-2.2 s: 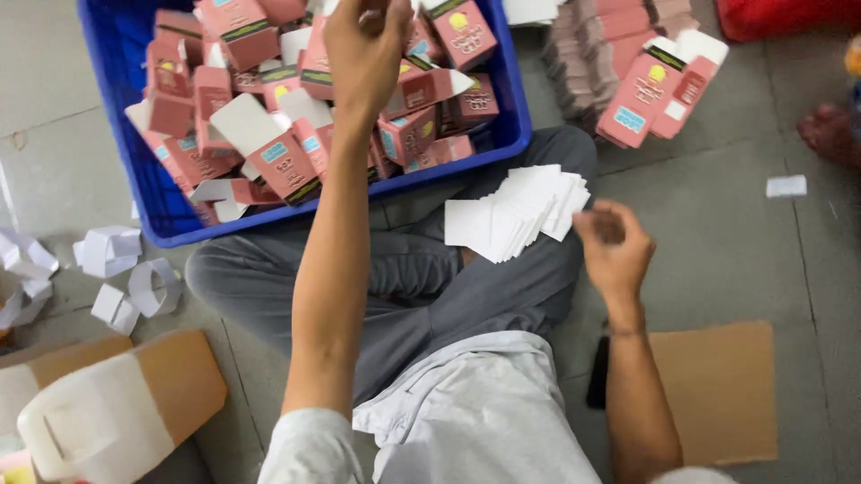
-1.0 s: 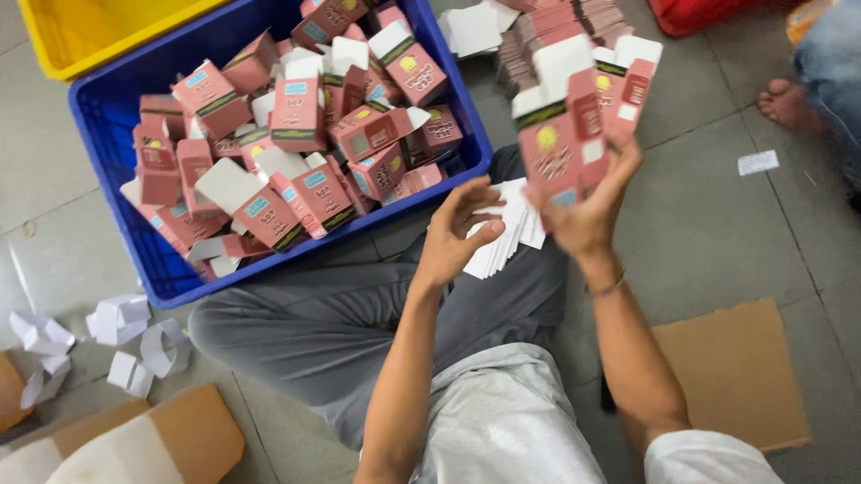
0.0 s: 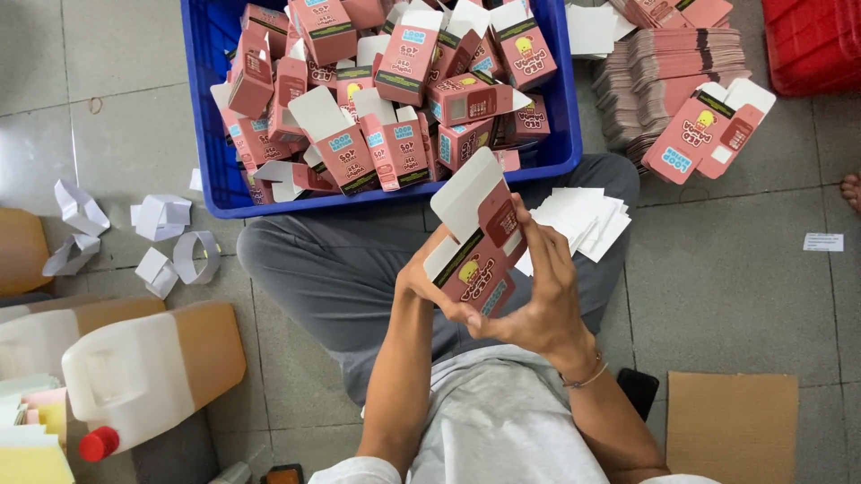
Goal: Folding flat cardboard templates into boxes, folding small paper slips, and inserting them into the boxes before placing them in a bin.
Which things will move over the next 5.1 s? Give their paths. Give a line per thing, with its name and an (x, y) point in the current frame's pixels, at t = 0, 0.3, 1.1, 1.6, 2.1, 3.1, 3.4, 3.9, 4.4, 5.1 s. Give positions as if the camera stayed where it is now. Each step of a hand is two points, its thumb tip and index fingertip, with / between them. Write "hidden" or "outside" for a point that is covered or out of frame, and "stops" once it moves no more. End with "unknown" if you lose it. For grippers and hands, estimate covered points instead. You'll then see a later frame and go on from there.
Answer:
pink cardboard box: (479, 249) (482, 249) (485, 247) (500, 245) (502, 265) (496, 275) (507, 269) (503, 274) (495, 287) (495, 305)
left hand: (469, 318)/(500, 196) (465, 324)/(511, 204) (474, 336)/(513, 233) (476, 351)/(534, 243) (468, 342)/(523, 265) (478, 331)/(499, 280) (487, 336)/(502, 269) (482, 297)/(479, 254) (473, 278)/(474, 280) (461, 331)/(493, 275)
right hand: (459, 311)/(520, 207) (463, 313)/(525, 212) (476, 281)/(482, 230) (501, 260)/(523, 226) (525, 275)/(535, 267) (497, 310)/(540, 251) (506, 300)/(540, 240) (504, 299)/(527, 248) (504, 313)/(518, 275) (504, 316)/(512, 265)

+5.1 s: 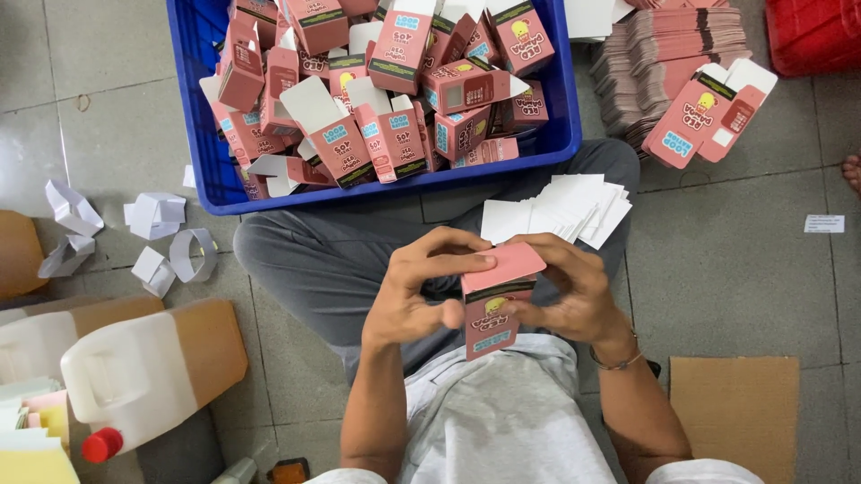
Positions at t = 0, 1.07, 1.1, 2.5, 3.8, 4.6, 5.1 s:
pink cardboard box: (495, 298) (490, 300) (490, 300) (497, 302) (566, 310) (551, 299) (551, 299)
left hand: (460, 326)/(492, 265) (480, 273)/(490, 261) (480, 273)/(490, 261) (498, 288)/(489, 275) (527, 318)/(549, 277) (525, 241)/(481, 206) (530, 253)/(489, 196)
right hand: (505, 306)/(512, 255) (495, 305)/(501, 252) (494, 305)/(500, 251) (500, 291)/(510, 262) (572, 275)/(552, 269) (590, 213)/(603, 216) (560, 202)/(571, 200)

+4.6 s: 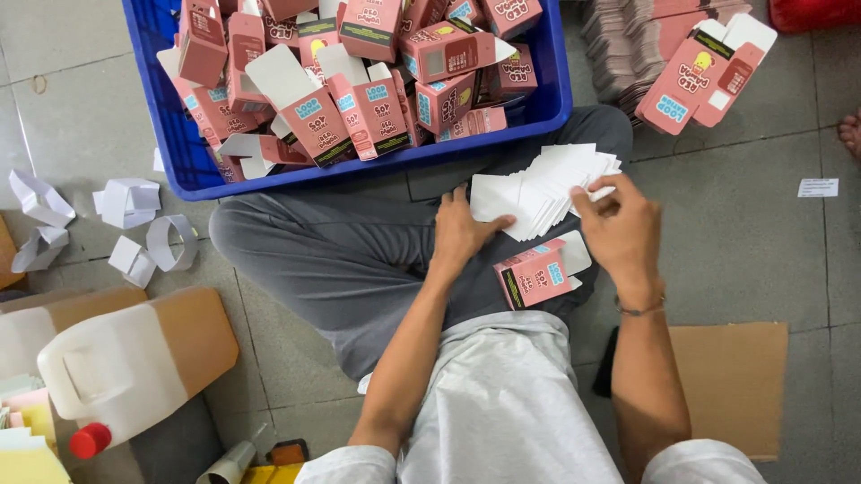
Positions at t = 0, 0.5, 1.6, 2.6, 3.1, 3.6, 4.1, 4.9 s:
white paper slip: (495, 198) (500, 199) (496, 222) (499, 258) (497, 262) (489, 263) (484, 276) (485, 265)
left hand: (511, 223)/(465, 187) (515, 236)/(472, 177) (494, 266)/(486, 191) (468, 238)/(472, 233) (457, 254)/(478, 250) (466, 253)/(475, 254) (466, 266)/(477, 265) (476, 306)/(479, 260)
right hand: (576, 193)/(589, 196) (544, 183)/(556, 180) (545, 193)/(551, 188) (528, 232)/(530, 222) (518, 244)/(519, 231) (514, 250)/(514, 237) (504, 258)/(493, 260) (514, 249)/(504, 231)

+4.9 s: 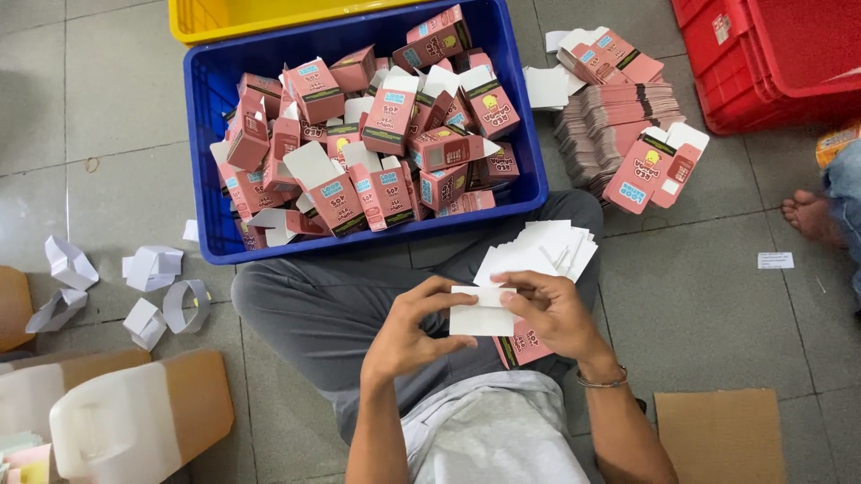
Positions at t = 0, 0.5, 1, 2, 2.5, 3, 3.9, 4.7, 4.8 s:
pink cardboard box: (522, 346) (522, 346) (522, 346) (522, 346) (522, 346) (529, 333) (537, 321) (495, 338) (490, 333)
white paper slip: (482, 312) (479, 308) (485, 291) (479, 296) (488, 305) (477, 305) (470, 306) stops
left hand: (475, 345)/(477, 302) (474, 339)/(467, 283) (469, 315)/(468, 294) (477, 319)/(466, 274) (482, 326)/(470, 280) (471, 335)/(468, 289) (464, 331)/(462, 286) (466, 327)/(452, 274) (467, 334)/(455, 284)
right hand: (506, 298)/(496, 283) (494, 342)/(493, 309) (502, 325)/(507, 299) (497, 321)/(514, 275) (515, 329)/(533, 275) (535, 350)/(579, 334) (554, 354)/(562, 338) (495, 361)/(521, 341) (491, 358)/(518, 337)

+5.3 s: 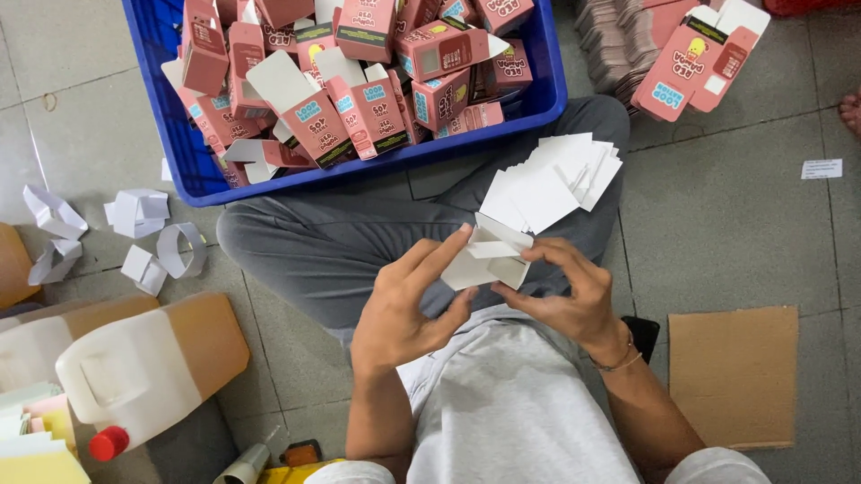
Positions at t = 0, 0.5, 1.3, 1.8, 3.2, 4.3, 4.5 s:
pink cardboard box: (490, 262) (488, 253) (485, 258) (499, 254) (505, 263) (466, 256) (411, 222)
white paper slip: (484, 251) (486, 248) (486, 248) (501, 256) hidden (469, 260) hidden
left hand: (473, 286)/(474, 230) (463, 283)/(464, 217) (470, 283)/(473, 217) (496, 284)/(500, 234) (509, 304)/(514, 277) (472, 295)/(446, 235) (434, 263)/(405, 219)
right hand: (499, 281)/(526, 254) (497, 274)/(525, 249) (485, 280)/(512, 252) (488, 278)/(523, 252) (500, 289)/(541, 265) (508, 298)/(560, 236) (549, 265)/(579, 237)

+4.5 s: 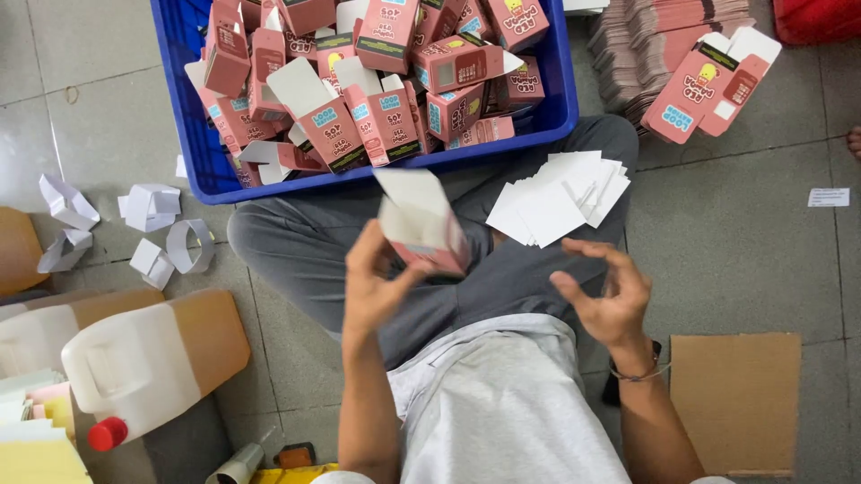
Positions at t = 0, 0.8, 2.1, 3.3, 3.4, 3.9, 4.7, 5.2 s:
pink cardboard box: (422, 226) (313, 85) stops
pink cardboard box: (708, 86) (705, 80) (474, 258) (485, 295) (484, 297) (490, 304) (497, 308) (488, 307)
left hand: (443, 267)/(416, 222) (317, 159)/(281, 135) (490, 309)/(470, 179) (484, 303)/(469, 242) (482, 300)/(479, 256) (460, 279)/(480, 277) (474, 294)/(478, 262) (478, 287)/(475, 268)
right hand: (556, 274)/(586, 248) (664, 83)/(776, 77) (466, 319)/(528, 215) (501, 306)/(531, 239) (486, 310)/(512, 256) (489, 318)/(508, 277) (497, 323)/(512, 272) (494, 324)/(505, 278)

